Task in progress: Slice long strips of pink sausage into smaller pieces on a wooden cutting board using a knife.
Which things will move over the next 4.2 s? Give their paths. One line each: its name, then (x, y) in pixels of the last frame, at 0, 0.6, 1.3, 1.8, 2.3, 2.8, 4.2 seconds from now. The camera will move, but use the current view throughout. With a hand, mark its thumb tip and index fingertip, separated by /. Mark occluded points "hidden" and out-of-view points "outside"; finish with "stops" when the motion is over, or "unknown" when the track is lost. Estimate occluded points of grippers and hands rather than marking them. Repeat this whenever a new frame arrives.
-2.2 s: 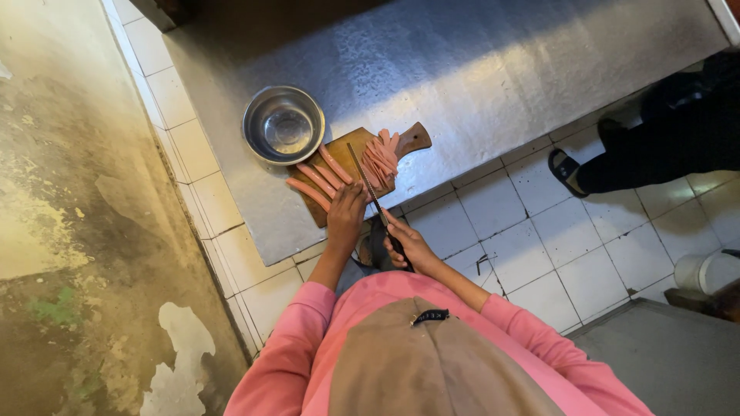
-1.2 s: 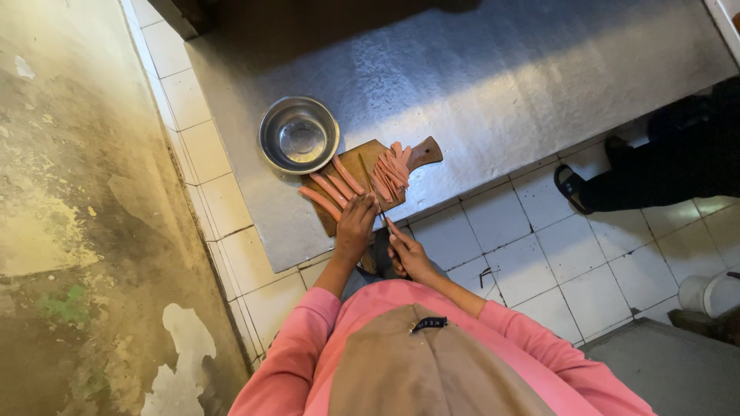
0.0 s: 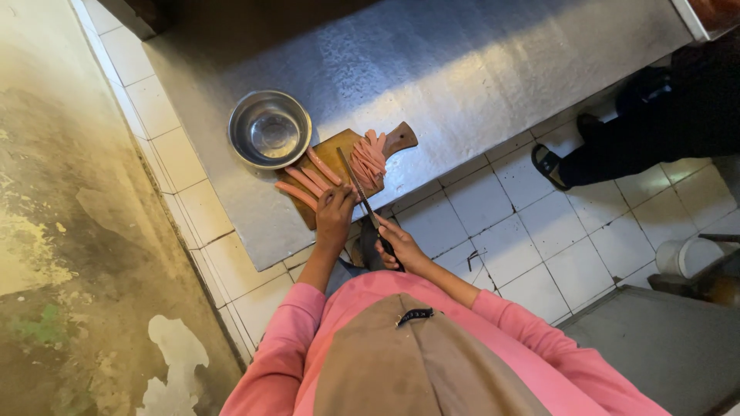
black-handled kitchen knife: (368, 208) (361, 200) (365, 202) (376, 199) (379, 177) (416, 192) (414, 173)
bunch of pink sausage slices: (368, 157) (368, 157) (368, 157) (368, 157) (368, 157) (368, 153) (353, 153)
left hand: (354, 201)/(354, 191) (351, 203)/(353, 194) (357, 201)/(354, 193) (355, 200)/(354, 189) (366, 200)/(358, 183) (372, 183)/(364, 164) (339, 175)/(379, 135)
right hand: (382, 230)/(374, 215) (372, 221)/(365, 207) (381, 227)/(375, 211) (382, 213)/(375, 199) (389, 192)/(381, 179) (425, 206)/(418, 192) (417, 190)/(415, 174)

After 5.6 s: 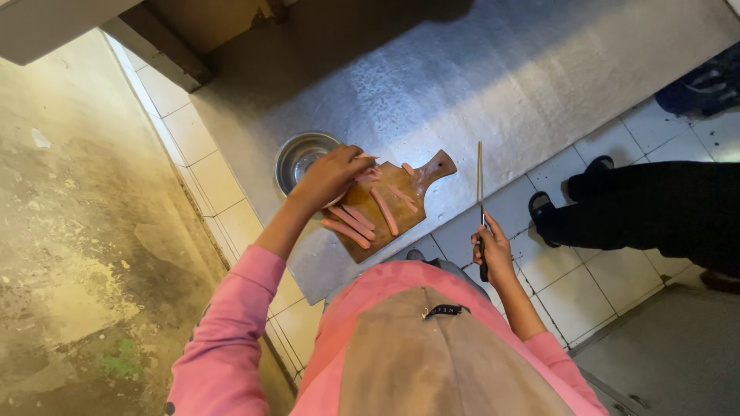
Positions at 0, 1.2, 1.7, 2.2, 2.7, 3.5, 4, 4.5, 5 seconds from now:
black-handled kitchen knife: (482, 213) (474, 215) (473, 218) (472, 219) (468, 220) (475, 226) (453, 218) (407, 233) (411, 235)
bunch of pink sausage slices: (365, 171) (311, 185) stops
long pink sausage: (385, 210) (385, 210) (385, 210) (385, 210) (385, 210) (384, 218) (383, 225) (397, 235) (400, 238)
left hand: (360, 175)/(373, 163) (398, 200)/(403, 192) (405, 207)/(407, 201) (398, 200)/(403, 197) (351, 184)/(343, 172) (363, 178)/(355, 175) (383, 215)/(368, 195) (396, 225)/(385, 208) (396, 227)/(385, 206)
right hand: (481, 228)/(483, 212) (474, 235)/(475, 219) (472, 237)/(475, 222) (472, 238)/(474, 222) (468, 238)/(470, 221) (481, 247)/(478, 230) (459, 241)/(456, 219) (427, 260)/(417, 239) (429, 261)/(418, 240)

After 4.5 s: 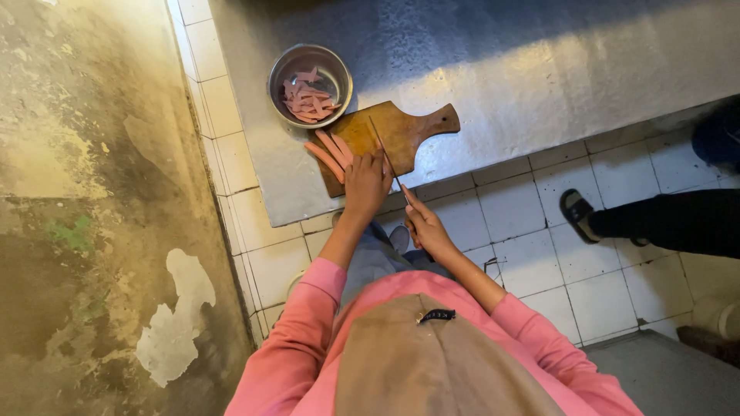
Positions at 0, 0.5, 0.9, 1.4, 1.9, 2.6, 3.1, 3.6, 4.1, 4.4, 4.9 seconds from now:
right hand: (409, 209)/(404, 188) (410, 210)/(405, 189) (409, 206)/(405, 186) (409, 196)/(406, 174) (413, 208)/(408, 187) (410, 199)/(406, 180) (414, 209)/(409, 189) (407, 193)/(404, 171) (409, 199)/(404, 181) (414, 208)/(408, 190) (404, 199)/(401, 179)

